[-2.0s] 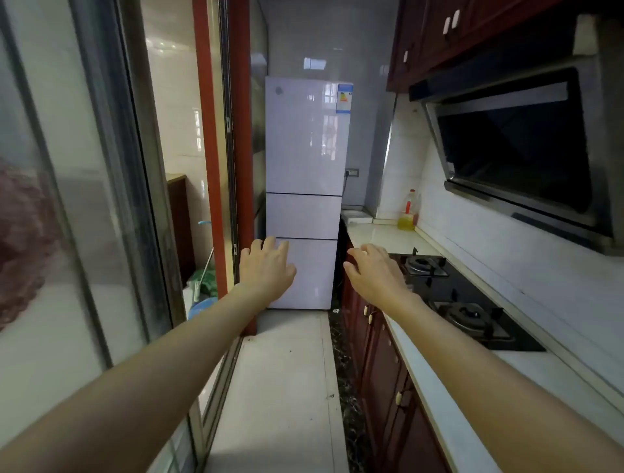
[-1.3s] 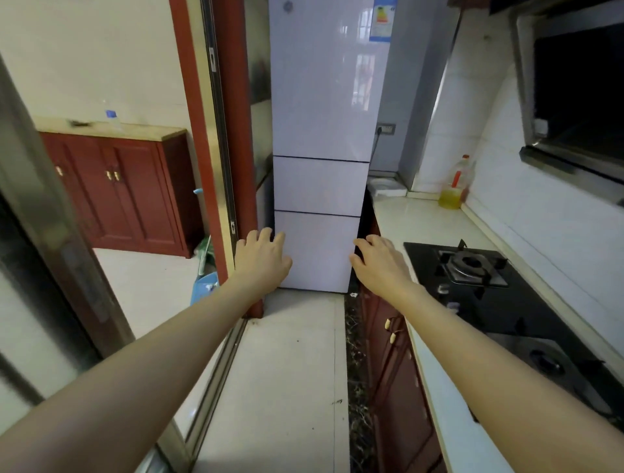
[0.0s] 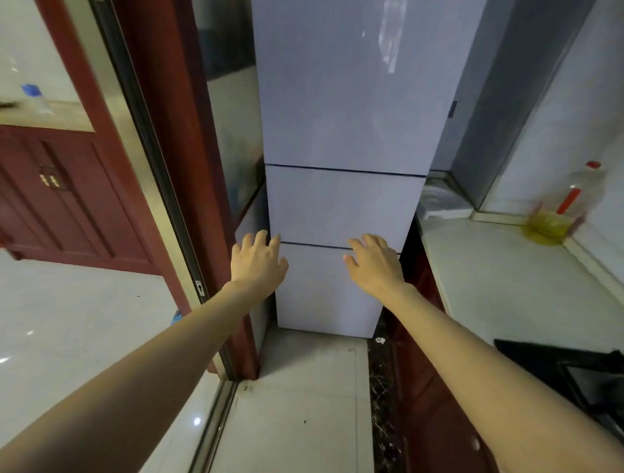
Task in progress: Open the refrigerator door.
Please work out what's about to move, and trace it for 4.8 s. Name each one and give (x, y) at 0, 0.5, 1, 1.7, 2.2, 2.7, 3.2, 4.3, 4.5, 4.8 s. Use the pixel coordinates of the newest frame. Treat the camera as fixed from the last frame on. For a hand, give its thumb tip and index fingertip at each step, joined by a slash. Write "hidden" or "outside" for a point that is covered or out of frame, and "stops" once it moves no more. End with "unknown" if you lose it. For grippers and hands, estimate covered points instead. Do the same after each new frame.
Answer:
upper refrigerator door: (359, 78) (359, 78) (359, 78) (359, 78) (332, 32) (320, 39) (340, 41) (595, 13) outside (615, 34)
left hand: (283, 255)/(277, 231) (281, 203)/(275, 186) (268, 149)/(263, 138) (252, 120)/(241, 103) (252, 122)/(241, 105) (245, 148)/(236, 130) (243, 166)/(237, 145) (393, 200)/(392, 164) (424, 197)/(424, 163) (470, 189)/(474, 155)
right hand: (348, 253)/(353, 239) (331, 205)/(335, 196) (307, 148)/(309, 139) (257, 118)/(247, 103) (260, 118)/(258, 104) (258, 130)/(255, 116) (270, 153)/(267, 132) (473, 217)/(526, 163) (514, 215)/(593, 167) (554, 213)/outside

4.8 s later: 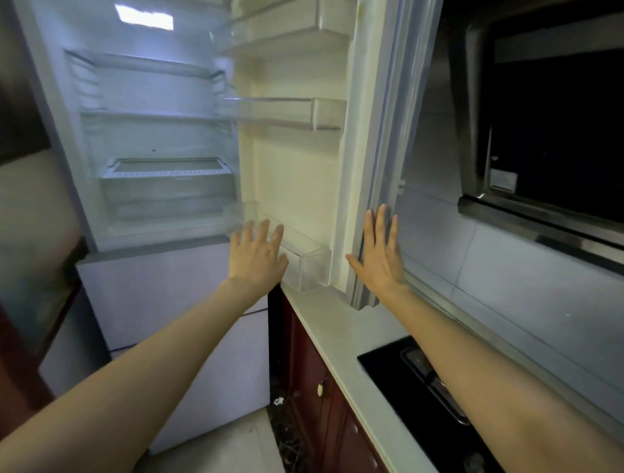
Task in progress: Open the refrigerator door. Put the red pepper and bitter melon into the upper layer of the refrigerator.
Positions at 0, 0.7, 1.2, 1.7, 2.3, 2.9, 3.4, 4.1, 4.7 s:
upper refrigerator door: (317, 146) (316, 137) (312, 141) (380, 297) stops
left hand: (284, 250)/(278, 222) (322, 219)/(323, 195) (328, 223)/(329, 200) (324, 226)/(325, 203) (326, 316)/(329, 289) outside outside unknown
right hand: (344, 251)/(377, 211) (372, 238)/(392, 198) (375, 234)/(392, 199) (375, 223)/(390, 194) (392, 314)/(402, 307) outside unknown

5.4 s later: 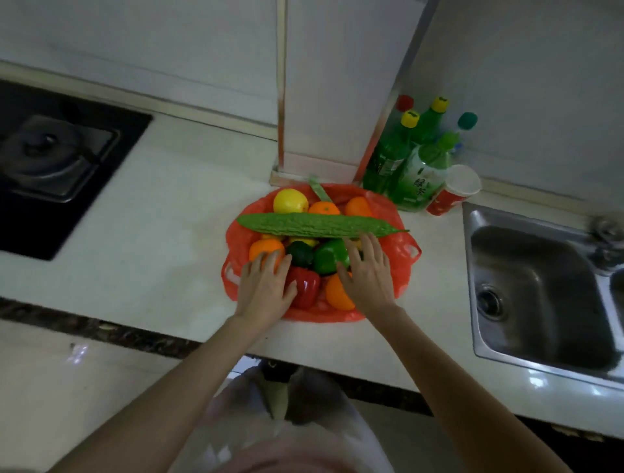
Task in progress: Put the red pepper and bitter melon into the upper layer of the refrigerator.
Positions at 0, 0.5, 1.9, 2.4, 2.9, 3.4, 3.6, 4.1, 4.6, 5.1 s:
red bell pepper: (303, 287) (305, 284) (148, 303) outside outside hidden hidden hidden hidden hidden
long green bitter melon: (317, 226) (317, 225) (197, 235) outside outside outside hidden hidden hidden hidden
left hand: (294, 281)/(284, 261) (314, 316)/(296, 274) (163, 328)/(121, 288) outside outside unknown
right hand: (341, 264)/(350, 241) (336, 244)/(338, 212) (227, 257)/(223, 223) outside outside outside unknown

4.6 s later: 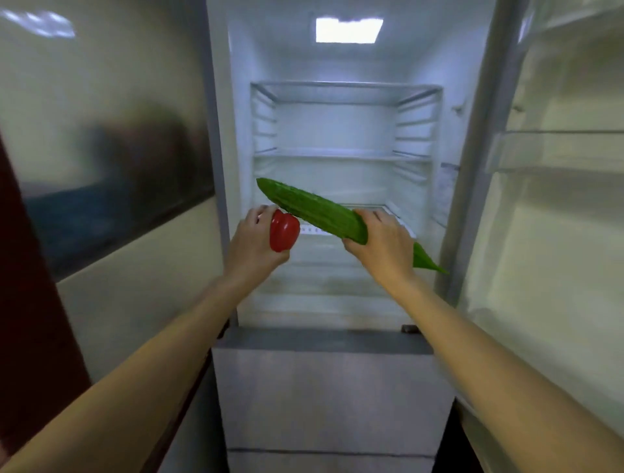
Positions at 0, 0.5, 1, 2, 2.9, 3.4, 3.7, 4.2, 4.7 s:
red bell pepper: (283, 231) (295, 211) (295, 169) (295, 148) (310, 134) (305, 139) (302, 143) stops
long green bitter melon: (336, 219) (331, 190) (336, 130) (340, 145) (349, 148) stops
left hand: (291, 253)/(277, 207) (301, 226)/(290, 192) (302, 184)/(293, 150) (303, 162)/(294, 125) (313, 146)/(312, 120) (310, 140)/(302, 124) (311, 134)/(301, 122) (296, 229)/(287, 214) (282, 333)/(277, 309)
right hand: (347, 241)/(356, 215) (341, 207)/(347, 186) (344, 146)/(353, 123) (341, 153)/(350, 139) (361, 140)/(364, 134) (357, 147)/(361, 139) (356, 145)/(361, 135) (332, 219)/(335, 209) (334, 334)/(341, 322)

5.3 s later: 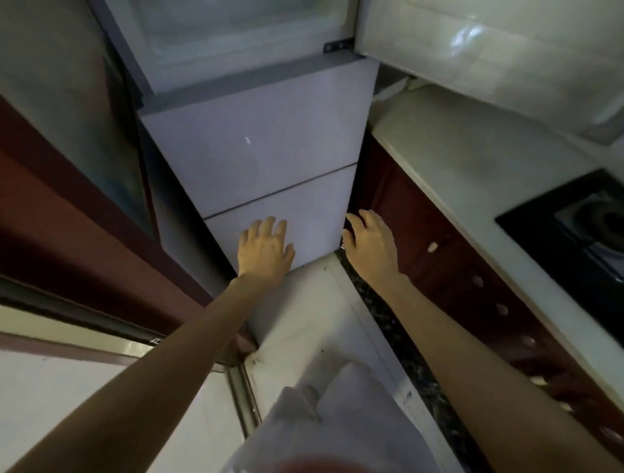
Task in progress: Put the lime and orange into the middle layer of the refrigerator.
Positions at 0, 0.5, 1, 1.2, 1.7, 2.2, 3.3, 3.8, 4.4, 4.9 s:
left hand: (289, 244)/(281, 221) (412, 352)/(410, 326) outside outside outside outside outside outside outside outside
right hand: (348, 232)/(353, 222) (480, 380)/(491, 367) outside outside outside unknown

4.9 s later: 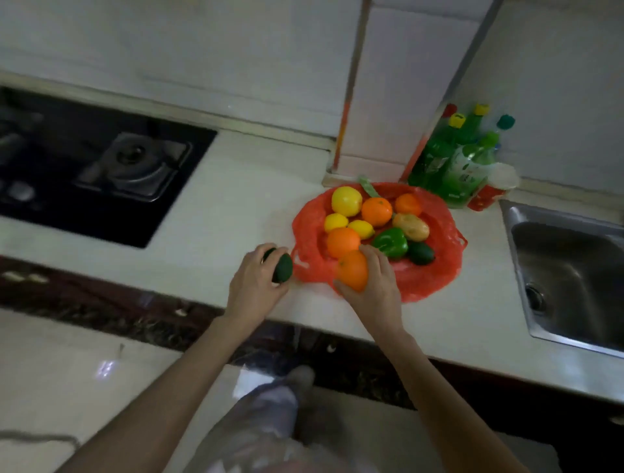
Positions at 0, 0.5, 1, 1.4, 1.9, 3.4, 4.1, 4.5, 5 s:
dark green lime: (280, 266) (59, 406) outside outside outside hidden hidden hidden hidden
orange: (353, 271) (140, 356) outside outside outside hidden hidden hidden hidden
left hand: (285, 284)/(285, 252) (80, 414)/(44, 388) outside outside outside unknown
right hand: (336, 281)/(361, 246) (126, 387)/(126, 330) outside outside outside unknown

